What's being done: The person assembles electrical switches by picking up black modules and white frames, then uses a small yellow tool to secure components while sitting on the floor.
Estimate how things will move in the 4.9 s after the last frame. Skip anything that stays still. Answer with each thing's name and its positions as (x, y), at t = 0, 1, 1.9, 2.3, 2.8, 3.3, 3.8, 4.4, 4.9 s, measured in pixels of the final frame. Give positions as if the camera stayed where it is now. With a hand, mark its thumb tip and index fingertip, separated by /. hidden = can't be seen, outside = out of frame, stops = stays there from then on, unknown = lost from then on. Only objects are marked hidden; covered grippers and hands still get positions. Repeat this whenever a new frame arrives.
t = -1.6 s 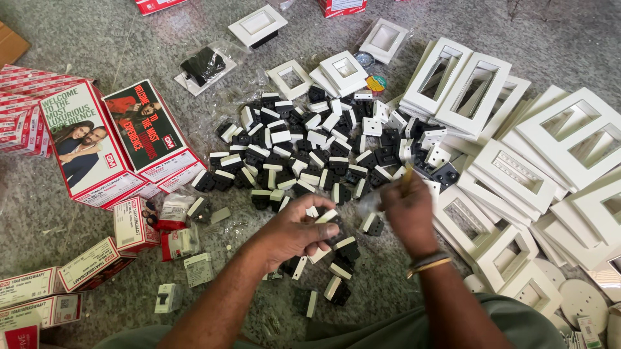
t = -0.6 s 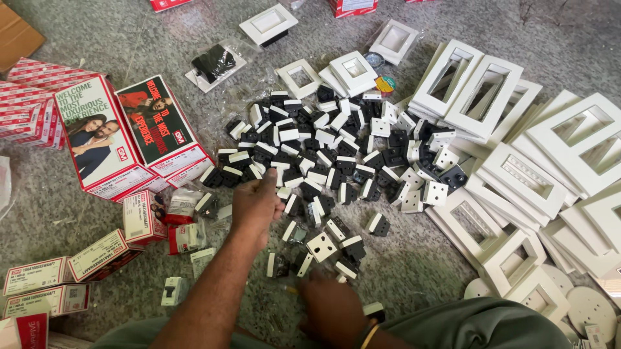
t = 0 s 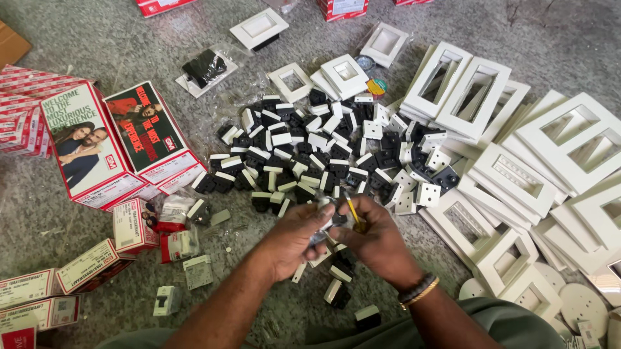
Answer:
small yellow screwdriver: (355, 217) (337, 228) (359, 205) (345, 226) (339, 227) (341, 222) (342, 222) (344, 223) (360, 209)
black and white switch module: (323, 219) (314, 214) (318, 205) (320, 235) (318, 233) (322, 222) (323, 229) (319, 226) (330, 230)
left hand: (328, 208)/(334, 221) (315, 207)/(314, 206) (311, 201)/(319, 197) (320, 203)/(325, 227) (318, 205)/(311, 231) (334, 229)/(323, 224) (328, 210)/(326, 224) (338, 235)/(328, 235) (334, 248)/(339, 225)
right hand: (335, 227)/(336, 212) (339, 238)/(330, 230) (354, 217)/(345, 201) (327, 239)/(324, 229) (330, 232)/(330, 234) (339, 232)/(343, 233) (338, 225)/(336, 223) (337, 238)/(343, 238) (344, 219)/(347, 227)

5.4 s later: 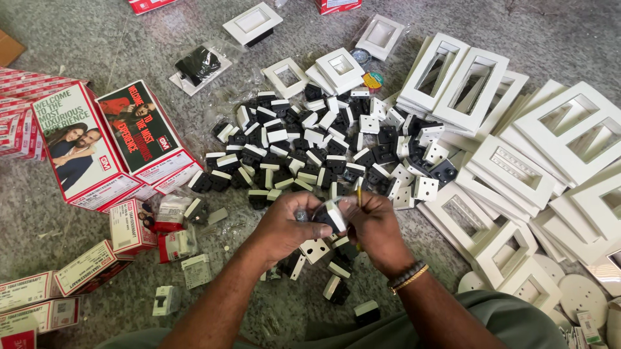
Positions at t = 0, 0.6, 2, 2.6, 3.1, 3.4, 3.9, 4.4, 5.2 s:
small yellow screwdriver: (360, 208) (353, 205) (346, 214) (340, 216) (342, 222) (344, 220) (352, 217) (353, 184) (371, 188)
black and white switch module: (331, 217) (331, 208) (318, 207) stops
black and white switch module: hidden hidden (295, 200) (300, 195) (300, 192) (303, 195) (316, 205) (341, 247) (333, 223)
crumpled clear plastic wrappers: hidden (312, 236) hidden (296, 223) (301, 221) (307, 222) (308, 229) (317, 255) (308, 237)
left hand: (330, 233)/(324, 218) (325, 220)/(312, 227) (299, 210)/(293, 203) (288, 182)/(299, 192) (297, 187)/(302, 182) (304, 193)/(303, 185) (312, 202)/(305, 197) (344, 237)/(344, 238) (334, 227)/(338, 235)
right hand: (341, 202)/(335, 212) (335, 223)/(329, 201) (352, 226)/(342, 208) (340, 224)/(329, 211) (343, 231)/(330, 218) (343, 226)/(331, 215) (344, 218)/(336, 211) (356, 206)/(346, 195) (347, 205)/(347, 214)

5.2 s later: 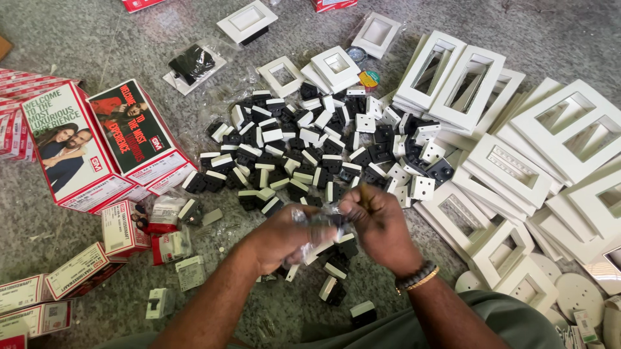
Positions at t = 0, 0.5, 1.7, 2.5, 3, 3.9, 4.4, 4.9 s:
small yellow screwdriver: (368, 187) (379, 189) (375, 198) (370, 206) (370, 204) (348, 228) (329, 236) (333, 213)
black and white switch module: (330, 223) (343, 220) (366, 211) (343, 214) (343, 214) hidden hidden hidden
black and white switch module: hidden hidden (268, 270) (268, 270) (268, 270) (271, 256) (292, 210) (315, 227)
crumpled clear plastic wrappers: (305, 238) (320, 229) (261, 201) hidden hidden hidden (281, 232) (304, 220)
left hand: (330, 227)/(335, 235) (356, 246)/(352, 211) (281, 186)/(277, 201) (273, 243)/(277, 219) (227, 276)/(223, 274) (273, 273)/(261, 249) (292, 207)/(286, 199) (324, 218)/(316, 217)
right hand: (344, 205)/(344, 214) (361, 194)/(359, 200) (360, 217)/(360, 207) (356, 221)/(361, 215) (359, 220)/(363, 215) (344, 243)/(344, 225) (328, 243)/(320, 226) (337, 222)/(330, 215)

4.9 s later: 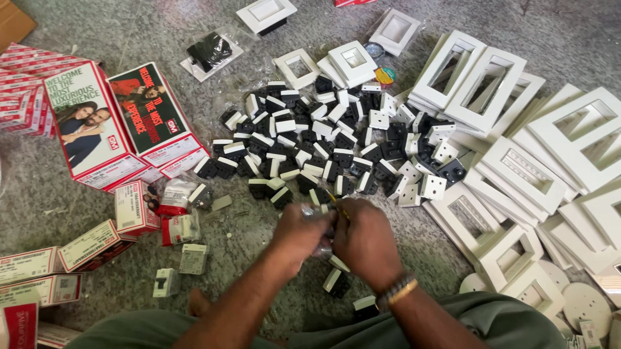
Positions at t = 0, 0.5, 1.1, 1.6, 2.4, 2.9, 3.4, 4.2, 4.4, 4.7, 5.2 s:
small yellow screwdriver: (339, 207) (358, 199) (352, 202) (353, 201) (371, 190) (366, 192) (361, 197) (376, 187) (362, 189) (368, 187) (370, 193)
black and white switch module: (320, 219) (321, 204) (325, 213) (326, 210) (340, 220) (328, 212) (335, 216) (337, 207) (343, 217) (348, 211) (349, 219)
crumpled clear plastic wrappers: (309, 212) (305, 205) (305, 213) (308, 221) (310, 228) (310, 226) (311, 214) (304, 201) (311, 207) (310, 217) (313, 219)
left hand: (328, 212)/(321, 211) (324, 199)/(321, 196) (335, 217)/(324, 203) (332, 208)/(323, 203) (331, 211)/(341, 209) (320, 190)/(329, 198) (333, 217)/(335, 207) (331, 201)/(329, 199) (339, 209)/(337, 206) (335, 209)/(336, 207) (339, 216)/(338, 214)
right hand: (342, 216)/(335, 208) (341, 210)/(344, 205) (341, 213)/(341, 220) (341, 209)/(337, 198) (353, 200)/(354, 204) (349, 209)/(341, 199) (351, 214)/(345, 213) (360, 204)/(352, 187) (352, 203)/(342, 196) (357, 202)/(346, 195) (355, 213)/(346, 201)

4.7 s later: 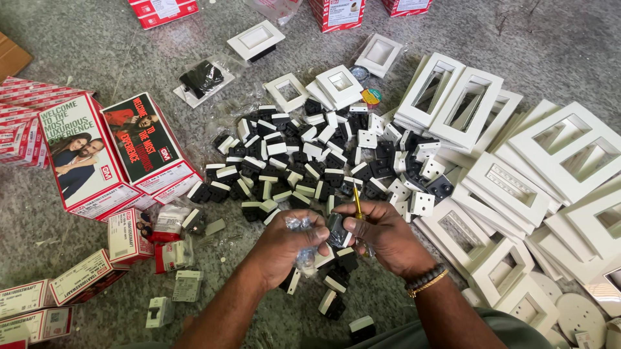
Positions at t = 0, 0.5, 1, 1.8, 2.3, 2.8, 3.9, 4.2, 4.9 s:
small yellow screwdriver: (358, 207) (361, 212) (363, 207) (366, 206) (369, 205) (390, 200) (332, 229) (337, 227) (335, 233)
black and white switch module: hidden hidden hidden hidden hidden (292, 239) (307, 222) (312, 217) (312, 230)
crumpled clear plastic wrappers: (302, 238) (305, 239) (318, 238) (330, 249) (291, 220) hidden (287, 211) (302, 222) (297, 229)
left hand: (325, 229)/(327, 227) (330, 236)/(330, 233) (333, 237)/(330, 244) (347, 234)/(339, 236) (307, 215)/(310, 206) (279, 245)/(285, 226) (313, 215)/(305, 206) (322, 219)/(313, 212) (311, 238)/(307, 223)
right hand: (348, 222)/(337, 215) (346, 232)/(337, 221) (355, 220)/(346, 220) (338, 222)/(337, 225) (353, 198)/(342, 205) (380, 212)/(381, 201) (339, 242)/(329, 238) (339, 235)/(329, 230) (347, 240)/(339, 244)

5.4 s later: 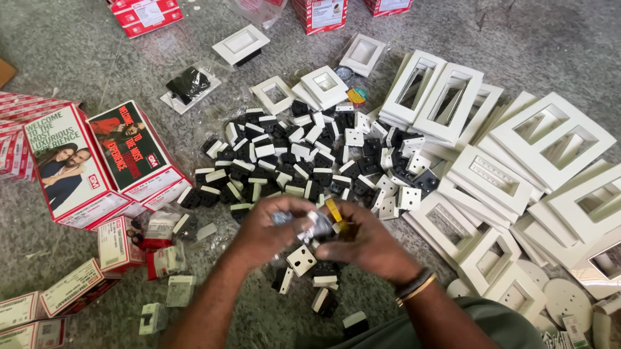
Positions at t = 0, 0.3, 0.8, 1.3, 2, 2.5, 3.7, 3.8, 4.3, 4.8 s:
small yellow screwdriver: (336, 214) (341, 215) (350, 208) (358, 202) (377, 194) (394, 191) (374, 248) stops
black and white switch module: (319, 227) (318, 242) (323, 228) (329, 232) (327, 222) (324, 228) stops
crumpled clear plastic wrappers: (281, 219) (287, 228) (301, 230) (303, 233) (300, 235) (284, 229) (316, 251) (329, 246) hidden hidden
left hand: (311, 226)/(315, 215) (316, 237)/(325, 225) (338, 239)/(320, 222) (340, 253)/(325, 231) (330, 233)/(319, 213) (309, 235)/(302, 223) (327, 252)/(322, 229) (348, 267)/(352, 246) (317, 236)/(314, 234) (237, 224)/(235, 208)
right hand: (327, 240)/(324, 223) (329, 229)/(327, 231) (333, 217)/(332, 225) (342, 210)/(337, 219) (365, 193)/(355, 201) (376, 195)/(372, 200) (304, 290)/(301, 222) (315, 296)/(314, 248) (542, 315)/(544, 295) (533, 323)/(534, 308)

